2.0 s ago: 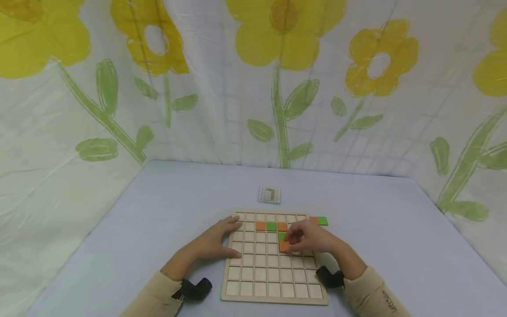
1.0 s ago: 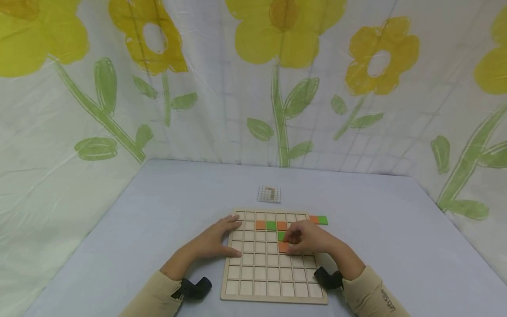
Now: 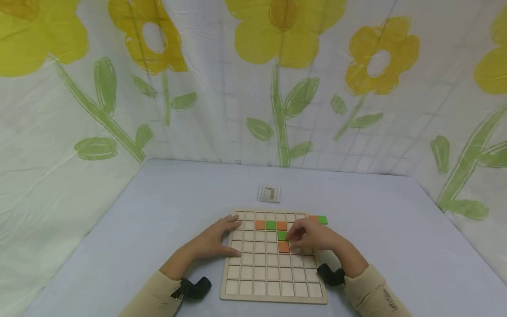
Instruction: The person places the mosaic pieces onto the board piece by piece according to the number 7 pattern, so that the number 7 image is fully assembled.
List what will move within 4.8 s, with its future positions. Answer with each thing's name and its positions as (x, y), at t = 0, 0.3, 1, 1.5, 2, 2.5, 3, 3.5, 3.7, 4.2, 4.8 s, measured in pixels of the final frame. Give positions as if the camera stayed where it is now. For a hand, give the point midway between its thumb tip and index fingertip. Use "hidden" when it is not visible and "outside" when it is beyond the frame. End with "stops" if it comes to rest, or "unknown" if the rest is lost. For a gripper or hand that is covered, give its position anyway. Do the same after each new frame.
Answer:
green square mosaic tile: (322, 219) (322, 219) (322, 219) (323, 220) (324, 220) (320, 223) (306, 229) (293, 238) (290, 243) (285, 256) (284, 258)
right hand: (287, 244) (300, 229) (320, 217) (321, 221) (322, 223) (318, 224) (303, 230) (290, 241) (287, 245) (282, 259) (281, 261)

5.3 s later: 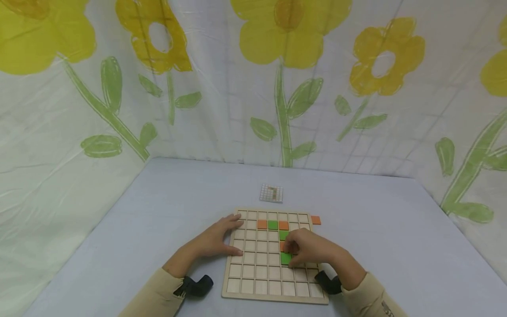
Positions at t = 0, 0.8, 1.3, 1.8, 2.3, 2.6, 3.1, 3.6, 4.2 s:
orange square mosaic tile: (316, 220) (316, 220) (316, 220) (316, 220) (317, 220) (317, 219) (315, 218) (312, 221) (304, 229)
right hand: (282, 261) (283, 257) (302, 223) (312, 216) (314, 220) (315, 220) (312, 220) (308, 223) (302, 232)

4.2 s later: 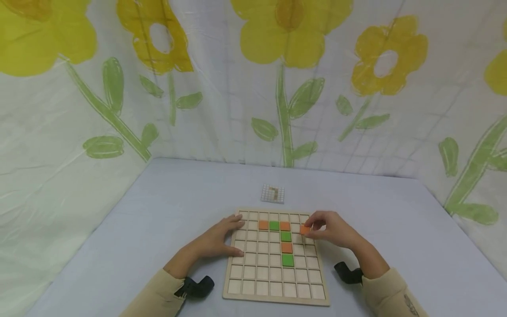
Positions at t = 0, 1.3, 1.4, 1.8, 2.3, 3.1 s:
orange square mosaic tile: (305, 230) (288, 267) (288, 269) (289, 272) stops
right hand: (303, 233) (284, 268) (284, 271) (285, 275) stops

